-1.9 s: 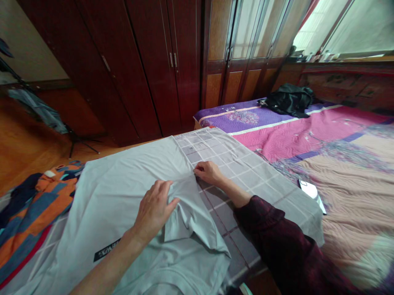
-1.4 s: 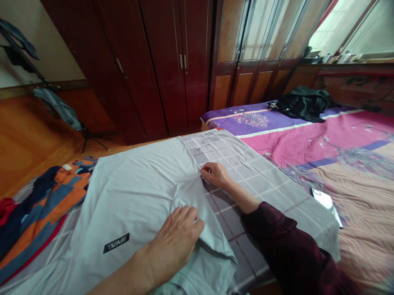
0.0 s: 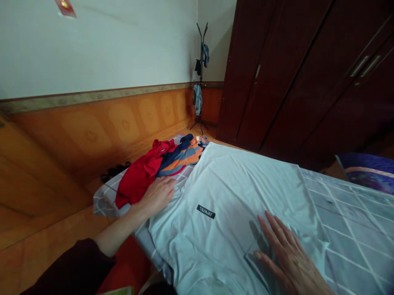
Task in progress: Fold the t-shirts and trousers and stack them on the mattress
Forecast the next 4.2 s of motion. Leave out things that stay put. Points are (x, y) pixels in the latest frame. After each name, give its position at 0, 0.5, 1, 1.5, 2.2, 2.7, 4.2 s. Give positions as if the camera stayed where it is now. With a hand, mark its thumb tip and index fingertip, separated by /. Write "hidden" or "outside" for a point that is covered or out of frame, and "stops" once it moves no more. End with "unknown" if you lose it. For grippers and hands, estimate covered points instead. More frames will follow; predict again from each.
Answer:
light grey t-shirt: (240, 213) (241, 205) (241, 205) (240, 205) (242, 206) (250, 206) (237, 197)
left hand: (173, 190)/(178, 186) (157, 195)/(156, 195) (177, 181)/(178, 182) (169, 188)/(161, 188) (152, 193)/(150, 186) (201, 204)/(206, 186) (188, 177)/(189, 179)
right hand: (257, 252)/(258, 221) (244, 252)/(242, 223) (243, 252)/(241, 226) (244, 251)/(242, 226) (244, 253)/(243, 225) (244, 252)/(242, 226) (202, 235)/(193, 233)

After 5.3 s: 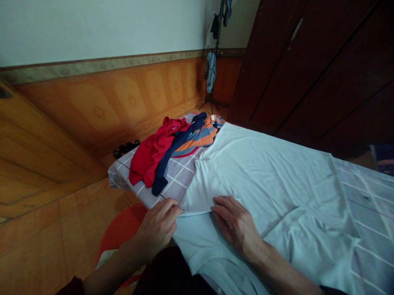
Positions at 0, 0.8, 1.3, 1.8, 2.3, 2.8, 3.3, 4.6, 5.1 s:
light grey t-shirt: (265, 188) (259, 198) (262, 204) (260, 200) (249, 194) (247, 188) (246, 188) (251, 188) (251, 189)
left hand: (171, 216)/(182, 217) (180, 244)/(183, 252) (177, 242)/(183, 250) (201, 228)/(206, 218) (219, 145)/(219, 148) (220, 137)/(225, 135) (221, 138)/(224, 134) (230, 122)/(228, 123) (230, 123)/(229, 122)

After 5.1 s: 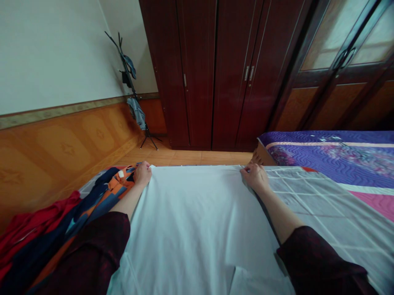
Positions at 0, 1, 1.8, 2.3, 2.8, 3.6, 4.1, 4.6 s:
light grey t-shirt: (197, 238) (194, 258) (194, 258) (192, 265) (189, 272) outside outside (193, 246)
left hand: (149, 167)/(149, 165) outside/(121, 254) unknown
right hand: (243, 169)/(244, 171) (233, 169)/(239, 162) unknown

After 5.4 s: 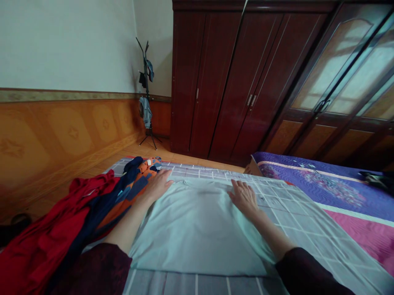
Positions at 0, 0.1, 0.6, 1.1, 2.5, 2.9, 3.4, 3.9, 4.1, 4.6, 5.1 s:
light grey t-shirt: (198, 227) (199, 223) (199, 223) (199, 223) (199, 223) (199, 223) (207, 216) (201, 214) (201, 213) (198, 214) (196, 214)
left hand: (173, 182)/(175, 175) (181, 187)/(184, 181) (186, 199)/(186, 185) (191, 207)/(192, 191) (182, 237)/(183, 213) (186, 248)/(190, 220) (187, 247)/(189, 220) (152, 204)/(153, 208) (152, 214)/(150, 216) (146, 218)/(146, 218) (148, 228)/(140, 227)
right hand: (228, 193)/(228, 185) (218, 201)/(218, 187) (221, 204)/(224, 192) (227, 204)/(231, 193) (222, 235)/(223, 215) (173, 193)/(171, 186) (161, 180)/(162, 176) (163, 182)/(164, 181) (163, 178)/(164, 176) (166, 180)/(165, 182) (164, 184)/(164, 185)

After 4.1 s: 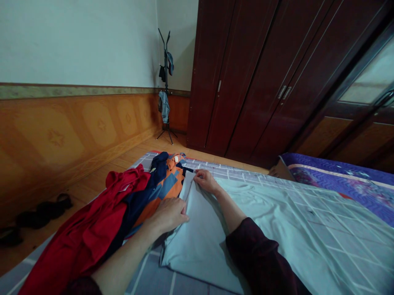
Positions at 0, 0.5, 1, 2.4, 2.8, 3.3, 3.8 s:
light grey t-shirt: (240, 224) (239, 225) (238, 225) (244, 239) stops
left hand: (184, 216)/(182, 219) (180, 221)/(180, 221) (183, 234)/(175, 231) (207, 223)/(203, 202) (206, 229)/(201, 203) stops
right hand: (191, 177)/(191, 175) (194, 179)/(193, 181) (192, 184)/(191, 184) (189, 179)/(191, 173) (215, 202)/(217, 188) (260, 221)/(260, 205) (305, 240)/(307, 230)

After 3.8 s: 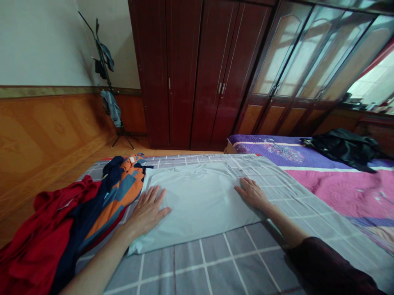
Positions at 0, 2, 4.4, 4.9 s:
light grey t-shirt: (194, 202) (166, 206) (207, 230) (209, 233)
left hand: (168, 209)/(164, 191) (150, 186)/(150, 185) (157, 199)/(157, 202) (155, 199)/(154, 203)
right hand: (236, 188)/(238, 182) (141, 236)/(135, 223) unknown

